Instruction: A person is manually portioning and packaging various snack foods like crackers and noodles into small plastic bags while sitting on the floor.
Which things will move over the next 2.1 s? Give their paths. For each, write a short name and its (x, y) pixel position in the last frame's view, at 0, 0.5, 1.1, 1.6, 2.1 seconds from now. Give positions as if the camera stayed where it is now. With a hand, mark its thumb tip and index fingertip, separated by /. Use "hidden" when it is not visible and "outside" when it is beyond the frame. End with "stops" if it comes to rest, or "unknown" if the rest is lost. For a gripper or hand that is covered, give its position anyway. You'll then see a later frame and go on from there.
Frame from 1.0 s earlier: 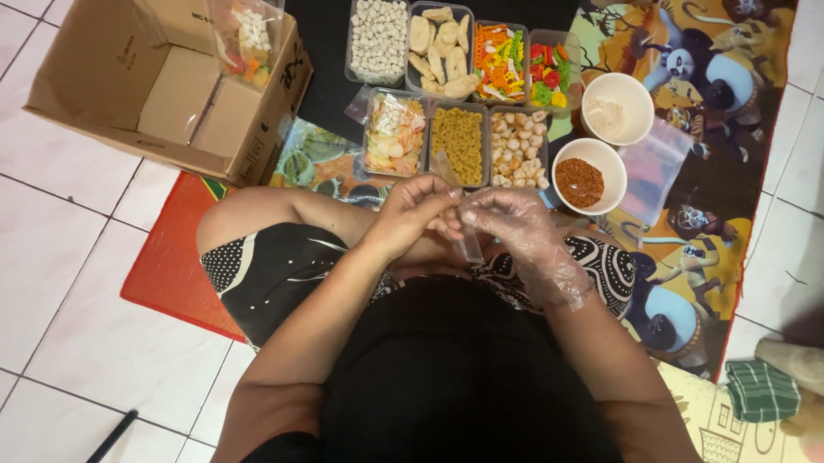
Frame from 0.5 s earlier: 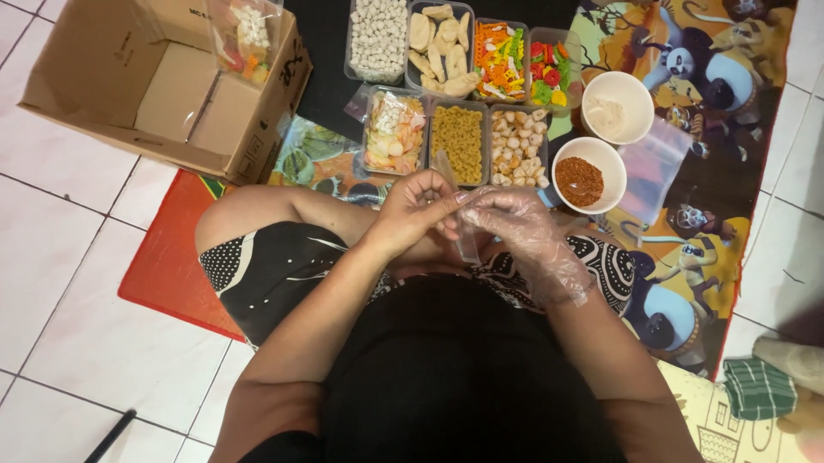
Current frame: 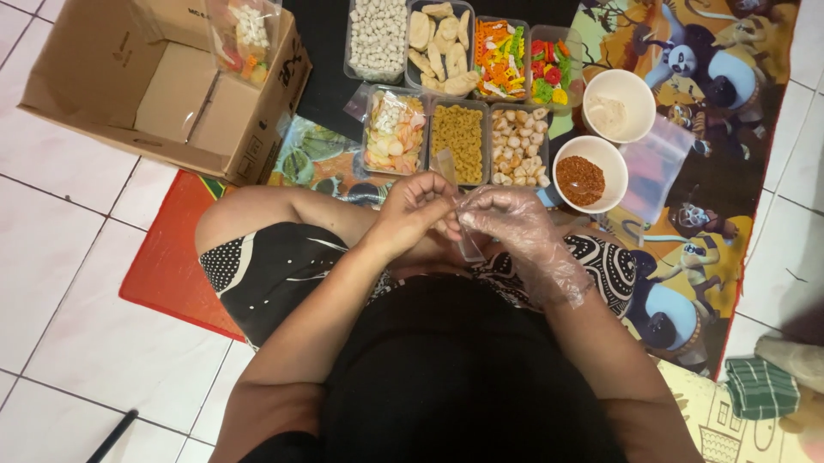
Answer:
clear zip bag of mixed snacks: (461, 216) (460, 217) (473, 236) (458, 230) (493, 242)
left hand: (457, 200)/(456, 199) (461, 204)/(453, 204) (463, 207)/(465, 190) (438, 177)/(446, 183) (477, 187)/(478, 197)
right hand: (466, 214)/(473, 215) (456, 226)/(461, 208) (516, 226)/(513, 226) (511, 188)/(516, 181) (547, 205)/(564, 212)

